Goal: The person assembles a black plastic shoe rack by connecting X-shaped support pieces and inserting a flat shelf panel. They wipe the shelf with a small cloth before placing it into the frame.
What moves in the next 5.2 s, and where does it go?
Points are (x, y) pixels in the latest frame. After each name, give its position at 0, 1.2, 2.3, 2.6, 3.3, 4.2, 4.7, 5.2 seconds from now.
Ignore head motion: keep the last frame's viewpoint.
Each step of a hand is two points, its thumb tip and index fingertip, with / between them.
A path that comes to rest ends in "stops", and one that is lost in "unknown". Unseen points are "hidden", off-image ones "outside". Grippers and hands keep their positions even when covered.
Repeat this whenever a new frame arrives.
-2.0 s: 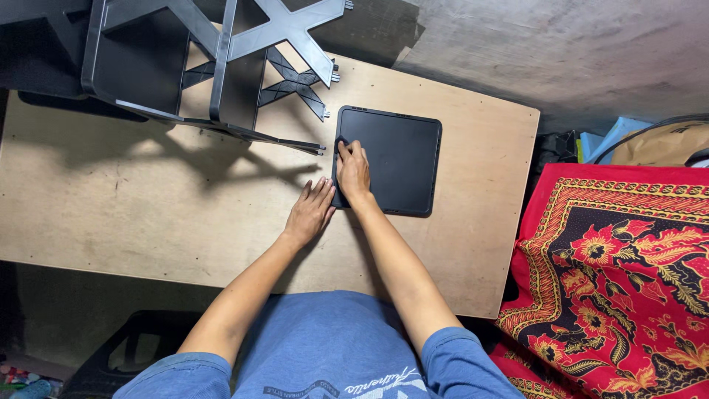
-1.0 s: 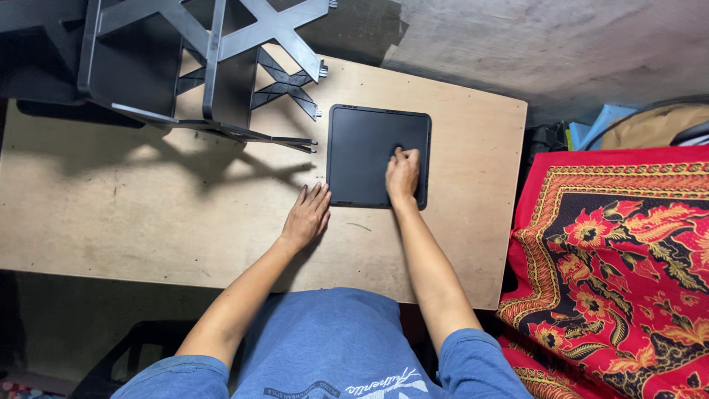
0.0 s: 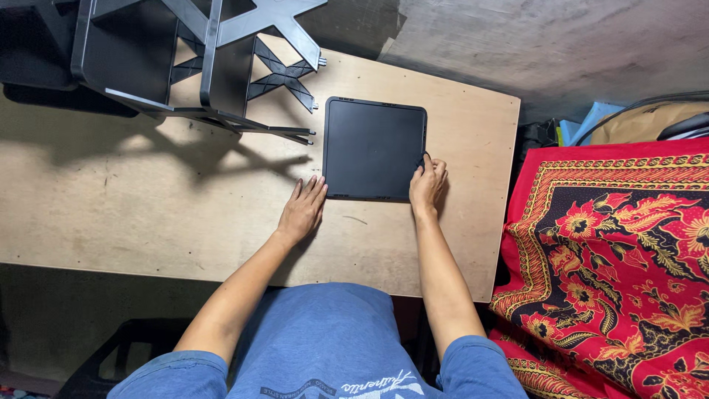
black square plastic shelf panel: (374, 150) (374, 150) (374, 150) (374, 150) (363, 148) (417, 126) (393, 126) (382, 143)
small black cloth: (424, 161) (417, 170) (357, 168) (439, 151) (440, 163) stops
left hand: (320, 207)/(325, 185) (321, 204)/(321, 184) (326, 206)/(325, 182) (336, 193)/(329, 168) (329, 153)/(303, 130) (345, 116)/(335, 101) (331, 141)/(326, 116) (343, 159)/(318, 146)
right hand: (420, 167)/(425, 154) (413, 175)/(418, 162) (360, 175)/(361, 164) (437, 160)/(442, 148) (396, 150)/(409, 134) (486, 134)/(470, 125) (455, 157)/(443, 143) (428, 169)/(426, 162)

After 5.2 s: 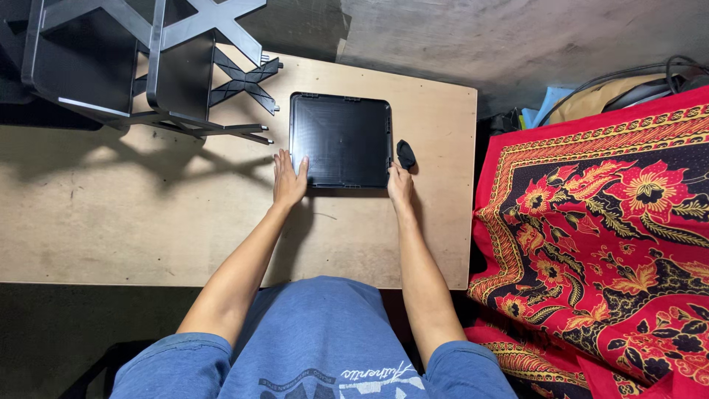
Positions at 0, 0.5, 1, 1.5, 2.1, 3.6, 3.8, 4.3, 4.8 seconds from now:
small black cloth: (405, 154) (395, 147) (379, 154) (358, 160) (363, 103) (346, 107) (349, 119) (341, 175) (340, 131)
left hand: (306, 160)/(284, 150) (312, 165)/(291, 141) (310, 168)/(299, 142) (308, 168)/(300, 141) (309, 171)/(302, 143) (310, 175)/(303, 148) stops
right hand: (392, 164)/(391, 158) (398, 151)/(410, 137) (384, 160)/(383, 149) (367, 171)/(361, 164) (370, 113)/(365, 108) (353, 119)/(347, 112) (356, 131)/(349, 122) (341, 189)/(342, 183) (338, 139)/(339, 135)

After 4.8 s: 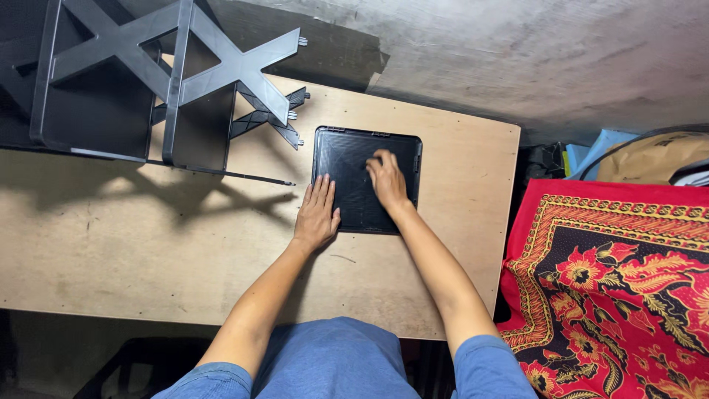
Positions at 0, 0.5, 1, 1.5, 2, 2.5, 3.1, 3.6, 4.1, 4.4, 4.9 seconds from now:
small black cloth: (371, 166) (369, 161) (361, 219) (362, 140) (354, 189) (355, 196) (357, 143) (346, 219) (347, 154) (348, 139) (338, 219)
left hand: (338, 210)/(331, 180) (336, 209)/(329, 180) (316, 207)/(311, 182) (317, 206)/(314, 181) (320, 208)/(316, 182) stops
right hand: (368, 168)/(369, 164) (368, 158)/(371, 156) (362, 225)/(358, 218) (363, 144)/(363, 137) (359, 192)/(355, 184) (357, 200)/(353, 193) (359, 148)/(359, 142) (346, 222)/(344, 216) (349, 157)/(347, 152) (349, 142)/(348, 139) (340, 220)/(338, 214)

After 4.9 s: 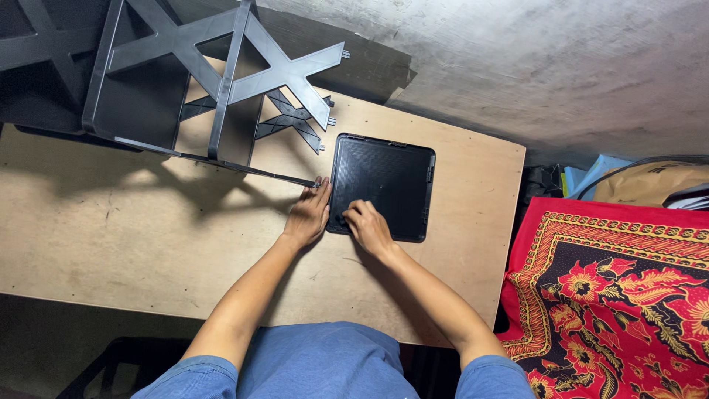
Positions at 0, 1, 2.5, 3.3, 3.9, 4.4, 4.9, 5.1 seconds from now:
small black cloth: (345, 219) (349, 156) (347, 142) (414, 158) (372, 157) (357, 158) (423, 172) (411, 169)
right hand: (346, 220)/(345, 214) (351, 159)/(352, 154) (348, 146)/(350, 140) (412, 162)/(415, 154) (373, 160)/(375, 150) (356, 169)/(355, 156) (421, 176)/(423, 166) (413, 172)/(415, 163)

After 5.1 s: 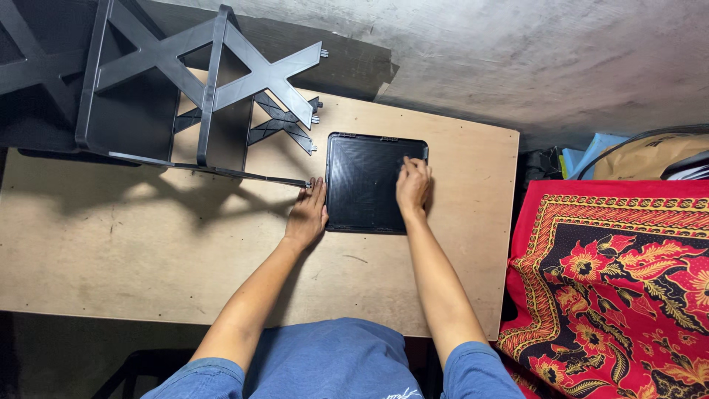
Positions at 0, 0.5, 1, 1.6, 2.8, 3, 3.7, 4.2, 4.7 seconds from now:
small black cloth: (402, 164) (332, 170) (402, 175) (356, 172) (394, 183) (350, 186) (399, 193) (378, 192) (337, 202)
right hand: (404, 166)/(405, 158) (331, 179)/(330, 169) (401, 181)/(401, 171) (358, 178)/(357, 170) (395, 187)/(396, 178) (353, 191)/(353, 183) (398, 199)/(399, 191) (380, 197)/(381, 188) (338, 209)/(338, 200)

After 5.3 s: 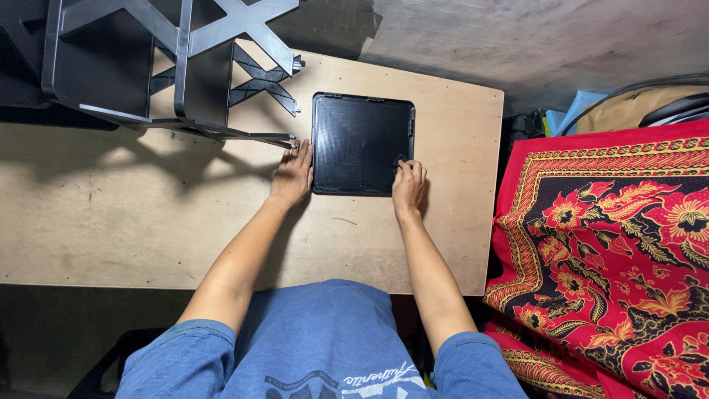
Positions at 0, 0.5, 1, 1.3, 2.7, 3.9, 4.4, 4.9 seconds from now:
black square plastic shelf panel: (362, 144) (362, 144) (362, 144) (362, 144) (373, 138) (387, 104) (409, 92) (382, 71)
small black cloth: (399, 162) (328, 164) (355, 169) (396, 170) (467, 175) stops
left hand: (310, 170)/(308, 146) (311, 171)/(309, 148) (308, 169)/(306, 145) (306, 169)/(304, 144) (387, 173)/(386, 163) (339, 140)/(346, 125) (346, 166)/(373, 152) (343, 159)/(330, 111)
right hand: (398, 168)/(399, 161) (331, 170)/(330, 163) (356, 175)/(355, 169) (395, 177)/(395, 170) (410, 165)/(424, 137) (473, 84)/(469, 72) (496, 63)/(469, 43) (428, 89)/(434, 49)

